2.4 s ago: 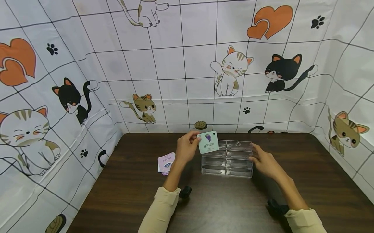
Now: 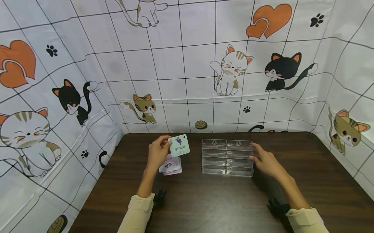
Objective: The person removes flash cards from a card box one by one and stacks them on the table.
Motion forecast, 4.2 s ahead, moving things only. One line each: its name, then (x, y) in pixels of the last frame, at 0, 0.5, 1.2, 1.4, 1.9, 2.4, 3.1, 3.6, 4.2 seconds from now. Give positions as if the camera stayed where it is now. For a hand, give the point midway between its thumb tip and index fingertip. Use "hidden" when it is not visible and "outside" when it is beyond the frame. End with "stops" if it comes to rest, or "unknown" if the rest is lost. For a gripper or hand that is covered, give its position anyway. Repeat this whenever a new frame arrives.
green grape flash card: (179, 145) (174, 147) (167, 150) (166, 150) (166, 152) (167, 153) (169, 154) (169, 155) (171, 159)
left hand: (173, 140) (168, 140) (160, 143) (159, 144) (160, 145) (161, 146) (162, 147) (163, 147) (163, 153)

